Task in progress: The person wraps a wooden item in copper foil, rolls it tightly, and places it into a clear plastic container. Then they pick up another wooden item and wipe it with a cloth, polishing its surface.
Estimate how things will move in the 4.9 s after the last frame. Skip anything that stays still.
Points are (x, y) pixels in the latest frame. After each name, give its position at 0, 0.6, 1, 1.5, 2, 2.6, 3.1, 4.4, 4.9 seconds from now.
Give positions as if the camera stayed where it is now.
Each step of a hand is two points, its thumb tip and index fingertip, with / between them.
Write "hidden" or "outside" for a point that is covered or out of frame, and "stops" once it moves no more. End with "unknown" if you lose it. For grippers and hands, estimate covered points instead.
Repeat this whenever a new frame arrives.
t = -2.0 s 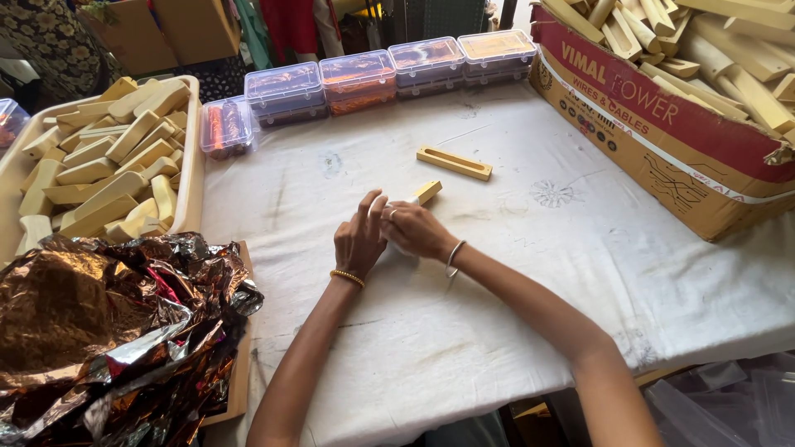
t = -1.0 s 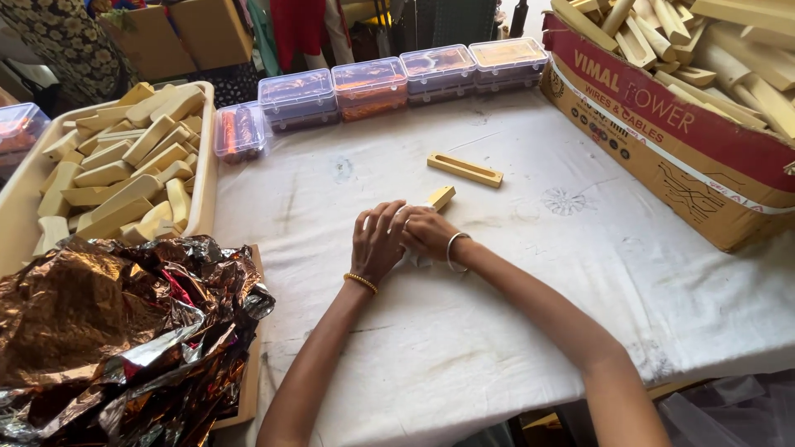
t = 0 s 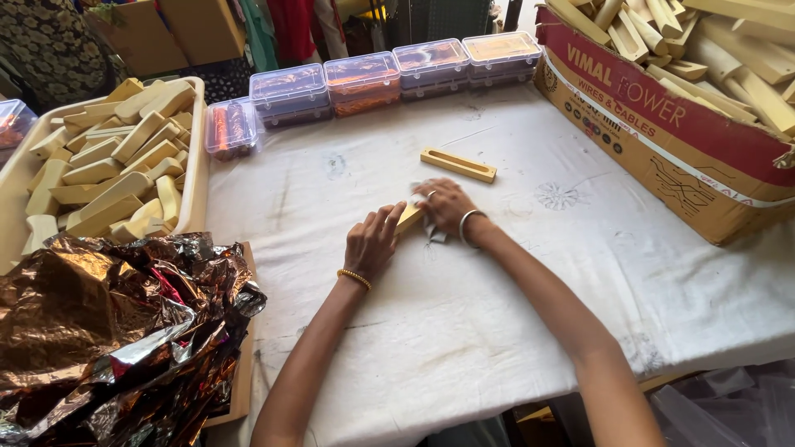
slotted light wooden holder: (409, 217) (413, 205) (405, 210) (411, 214) (404, 212) (400, 202) (404, 211) (406, 199) (386, 194)
small grey-white cloth: (430, 219) (396, 222) (431, 209) (399, 224) (425, 203) (425, 191) (429, 211) (441, 193) (398, 211)
left hand: (397, 228)/(400, 199) (382, 217)/(375, 193) (388, 218)/(384, 203) (389, 224)/(389, 202) (380, 218)/(376, 211) (381, 222)/(376, 216) (375, 223)/(372, 215) (380, 219)/(386, 235) (364, 213)/(380, 231)
right hand: (415, 205)/(414, 196) (383, 230)/(379, 198) (428, 210)/(420, 188) (395, 239)/(388, 216) (422, 213)/(422, 191) (429, 174)/(433, 161) (435, 183)/(429, 183) (429, 185)/(452, 173) (392, 231)/(387, 212)

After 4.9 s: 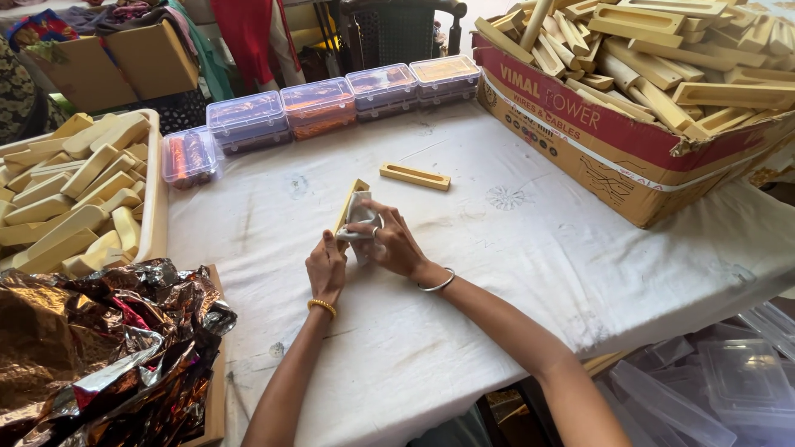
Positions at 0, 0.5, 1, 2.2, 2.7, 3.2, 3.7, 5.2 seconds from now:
slotted light wooden holder: (350, 211) (359, 216) (365, 223) (358, 230) (358, 230) (360, 229) (369, 226) (361, 232)
small grey-white cloth: (363, 226) (367, 230) (373, 237) (381, 225) (379, 225) (386, 215) (369, 221) (388, 230)
left hand: (331, 231)/(347, 247) (335, 233)/(350, 252) (339, 234)/(349, 249) (334, 235)/(348, 261) (333, 235)/(346, 264) (335, 232)/(348, 262) (342, 229)/(350, 253) (354, 241)/(336, 237)
right hand: (359, 245)/(352, 228) (358, 242)/(354, 234) (363, 252)/(355, 246) (370, 232)/(366, 226) (367, 240)/(360, 231) (374, 225)/(370, 221) (357, 243)/(351, 233) (378, 216)/(377, 209)

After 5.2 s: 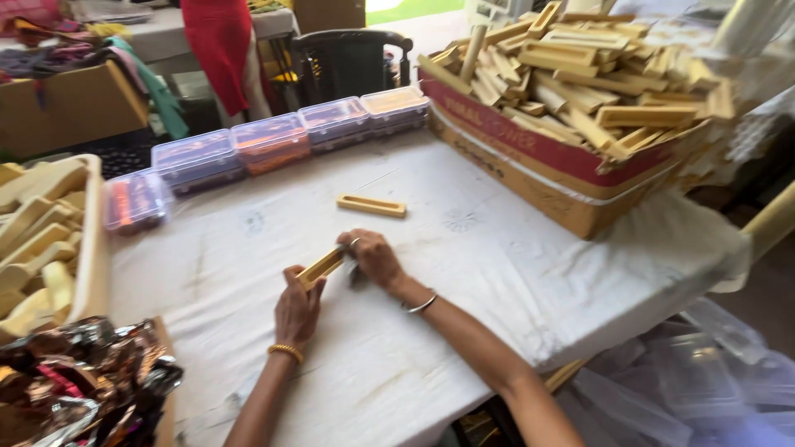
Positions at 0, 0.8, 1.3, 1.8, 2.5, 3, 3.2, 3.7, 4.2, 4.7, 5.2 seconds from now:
slotted light wooden holder: (325, 264) (320, 259) (326, 255) (320, 263) (324, 258) (339, 253) (327, 254) (326, 257) (339, 252) (334, 253) (329, 256)
small grey-white cloth: (353, 261) (339, 249) (351, 242) (346, 250) (349, 255) (327, 266) (354, 238) (339, 256) (314, 268) (329, 261) (357, 240)
left hand: (318, 275)/(300, 272) (298, 264)/(303, 260) (299, 264)/(305, 262) (295, 265)/(304, 262) (312, 264)/(307, 261) (302, 263)/(306, 262) (313, 268)/(313, 271) (316, 274)/(311, 265) (318, 273)/(315, 262) (318, 273)/(306, 254) (313, 268)/(304, 254)
right hand: (342, 248)/(340, 241) (334, 257)/(329, 250) (343, 248)/(339, 246) (343, 258)/(335, 252) (348, 249)/(336, 241) (330, 259)/(317, 248) (356, 236)/(347, 226) (334, 250)/(325, 242) (325, 265)/(306, 259) (336, 259)/(319, 246) (367, 238)/(349, 231)

